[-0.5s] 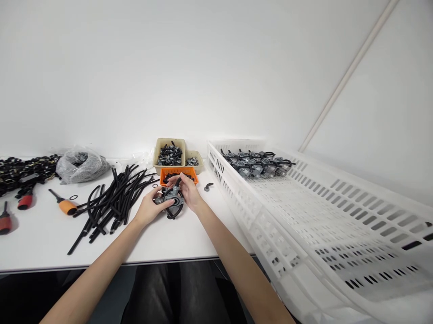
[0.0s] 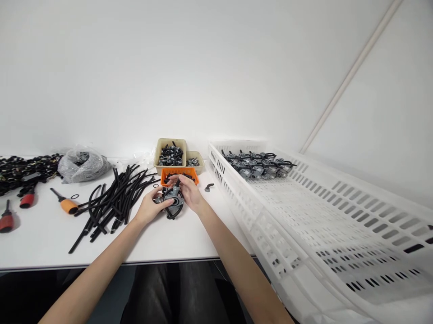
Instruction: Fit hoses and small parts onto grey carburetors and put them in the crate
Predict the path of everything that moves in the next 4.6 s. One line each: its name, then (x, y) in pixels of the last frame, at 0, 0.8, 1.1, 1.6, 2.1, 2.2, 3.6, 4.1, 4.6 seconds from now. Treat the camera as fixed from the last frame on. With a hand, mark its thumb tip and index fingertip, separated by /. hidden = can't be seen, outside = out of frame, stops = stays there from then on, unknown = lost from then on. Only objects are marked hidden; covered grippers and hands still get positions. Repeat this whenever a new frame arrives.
right hand: (179, 176)/(171, 179) (185, 177)/(177, 174) (186, 174)/(179, 173) (182, 172)/(183, 175) (180, 173)/(182, 176) (179, 174)/(181, 175) (180, 178)/(177, 182) (181, 179)/(178, 182) (184, 176)/(177, 178)

